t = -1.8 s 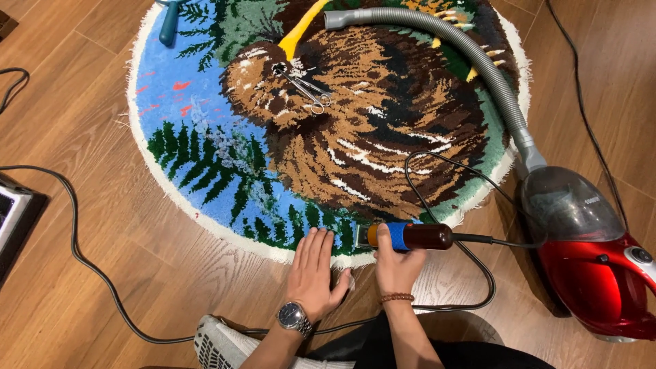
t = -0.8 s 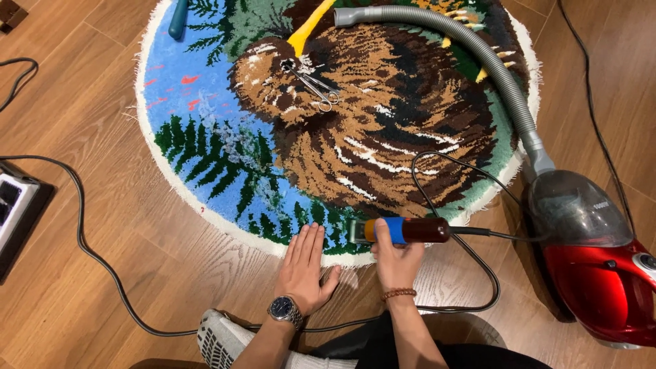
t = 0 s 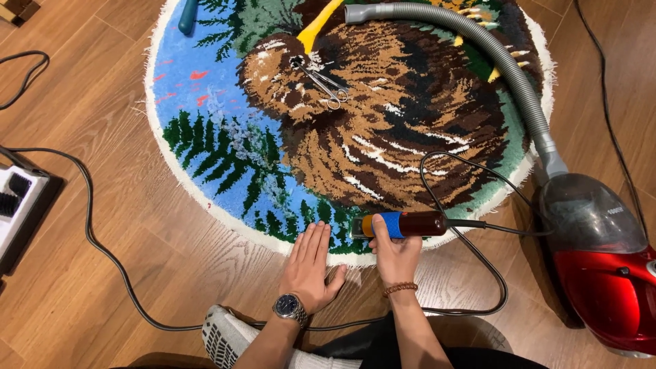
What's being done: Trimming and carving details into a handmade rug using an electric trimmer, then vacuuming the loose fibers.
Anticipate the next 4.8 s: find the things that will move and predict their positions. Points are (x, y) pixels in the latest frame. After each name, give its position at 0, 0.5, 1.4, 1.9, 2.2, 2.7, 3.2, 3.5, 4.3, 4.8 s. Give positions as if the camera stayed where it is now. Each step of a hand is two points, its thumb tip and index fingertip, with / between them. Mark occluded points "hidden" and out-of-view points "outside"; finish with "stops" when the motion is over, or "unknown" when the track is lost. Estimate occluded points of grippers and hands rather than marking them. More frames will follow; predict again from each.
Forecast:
corded electric trimmer with blue tape: (400, 224) (381, 225) (399, 225) (397, 226) (394, 225) (387, 223) (384, 225) (397, 231) (385, 227) (391, 227)
left hand: (341, 265)/(325, 225) (337, 261)/(319, 225) (325, 257)/(312, 226) stops
right hand: (375, 218)/(375, 226) (360, 224)/(371, 219) (377, 216)/(379, 225) (375, 217)/(382, 226) (371, 217)/(375, 224) (366, 216)/(371, 220) (362, 218)/(369, 218) (375, 219)/(383, 227) (365, 216)/(366, 222) (370, 217)/(371, 225)

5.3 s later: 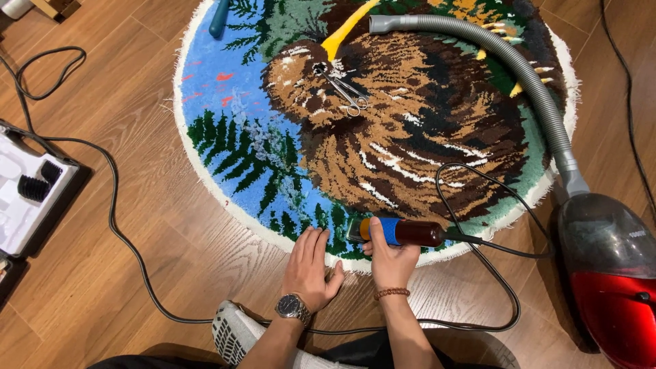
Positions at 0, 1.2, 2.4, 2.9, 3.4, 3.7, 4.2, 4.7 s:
corded electric trimmer with blue tape: (396, 232) (508, 234) (562, 231) (512, 238) (505, 237) (502, 236) stops
left hand: (338, 262)/(326, 230) (393, 291)/(390, 249) (402, 282)/(402, 248) (388, 277)/(392, 243) (385, 276)/(384, 239) stops
right hand: (374, 220)/(375, 227) (493, 226)/(498, 229) (562, 216)/(549, 229) (505, 223)/(504, 234) (495, 225)/(502, 244) (490, 223)/(501, 243) (484, 225)/(491, 242) (491, 224)/(496, 241)

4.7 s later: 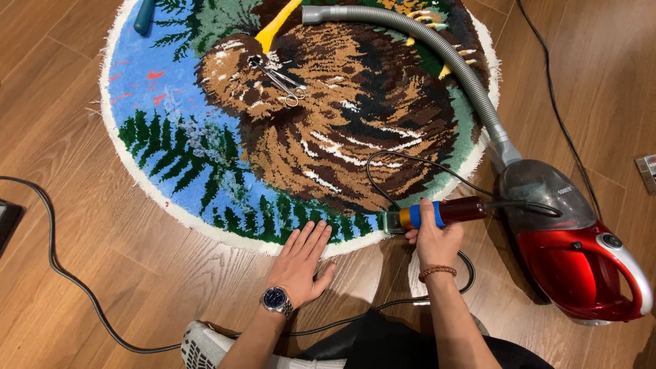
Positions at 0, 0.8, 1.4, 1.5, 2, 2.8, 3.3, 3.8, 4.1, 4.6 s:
corded electric trimmer with blue tape: (435, 214) (423, 215) (425, 215) (424, 215) (415, 217) (407, 215) (419, 212) (414, 210) (411, 209) (405, 204)
right hand: (425, 201)/(433, 217) (411, 203)/(420, 219) (415, 203)/(419, 216) (413, 203)/(419, 217) (407, 203)/(409, 213) (397, 202)/(403, 211) (409, 200)/(413, 211) (403, 200)/(412, 213) (403, 199)/(407, 205) (394, 194)/(396, 203)

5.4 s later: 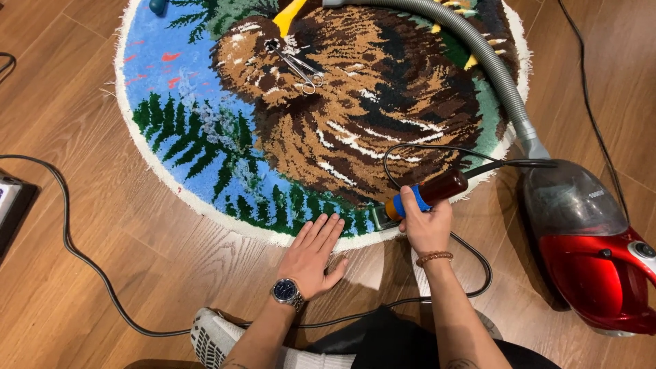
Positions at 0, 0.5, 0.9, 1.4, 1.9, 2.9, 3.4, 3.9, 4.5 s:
corded electric trimmer with blue tape: (421, 197) (411, 194) (418, 193) (413, 198) (408, 202) (416, 206) (408, 210) (403, 215) (423, 216)
left hand: (346, 260)/(343, 221) (345, 260)/(343, 221) (345, 260)/(343, 221) (345, 260)/(342, 220) (345, 260)/(340, 219) (345, 260)/(338, 219) (344, 260)/(337, 219) (343, 258)/(331, 216) (343, 258)/(329, 216)
right hand: (406, 188)/(407, 202) (397, 185)/(399, 197) (401, 187)/(404, 201) (397, 188)/(398, 201) (405, 188)/(405, 194) (403, 196)/(405, 205) (398, 200)/(401, 206) (391, 205)/(395, 211) (413, 202)/(420, 208)

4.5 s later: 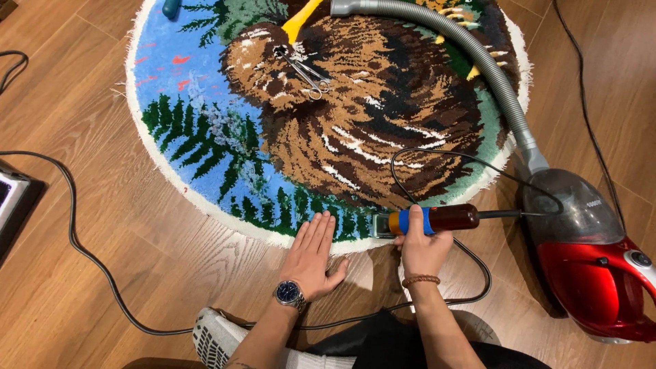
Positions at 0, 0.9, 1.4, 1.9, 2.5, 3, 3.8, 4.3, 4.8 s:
corded electric trimmer with blue tape: (425, 220) (401, 225) (396, 226) (390, 224) (453, 214) (478, 207) (531, 188) (517, 194) (474, 195)
left hand: (345, 260)/(333, 218) (345, 261)/(333, 218) (344, 260)/(331, 217) (342, 261)/(330, 218) (343, 259)/(343, 223) (401, 278)/(401, 240) (450, 210)/(451, 212) (431, 286)/(426, 289) (421, 285)/(423, 240)
right hand: (416, 207)/(422, 212) (394, 212)/(398, 220) (389, 211)/(391, 219) (380, 209)/(382, 218) (440, 196)/(451, 205) (460, 199)/(471, 205) (507, 184)/(518, 188) (497, 182)/(506, 187) (460, 189)/(468, 194)

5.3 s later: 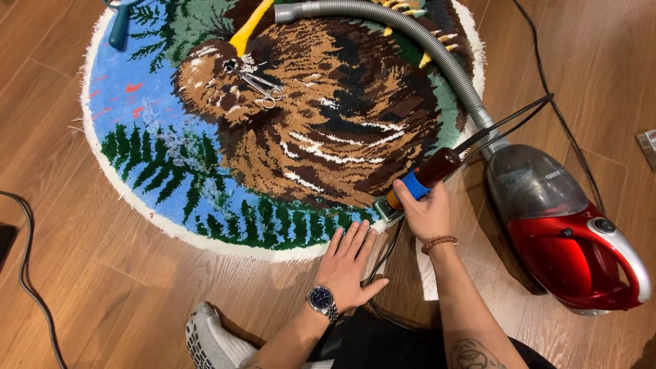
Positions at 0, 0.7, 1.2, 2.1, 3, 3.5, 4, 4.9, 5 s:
corded electric trimmer with blue tape: (419, 181) (422, 193) (413, 196) (419, 198) (406, 202) (397, 203) (399, 204) (389, 202) (389, 201)
left hand: (387, 278)/(371, 229) (381, 279)/(351, 227) (379, 280)/(351, 228) (380, 281)/(350, 228) (381, 281)/(340, 225) (385, 285)/(333, 225) stops
right hand: (399, 184)/(409, 182) (402, 191)/(414, 195) (394, 192)/(406, 198) (402, 191)/(414, 198) (385, 195)/(398, 203) (376, 198)/(389, 202) (379, 196)/(392, 204) (369, 196)/(383, 199) (367, 196)/(382, 199)

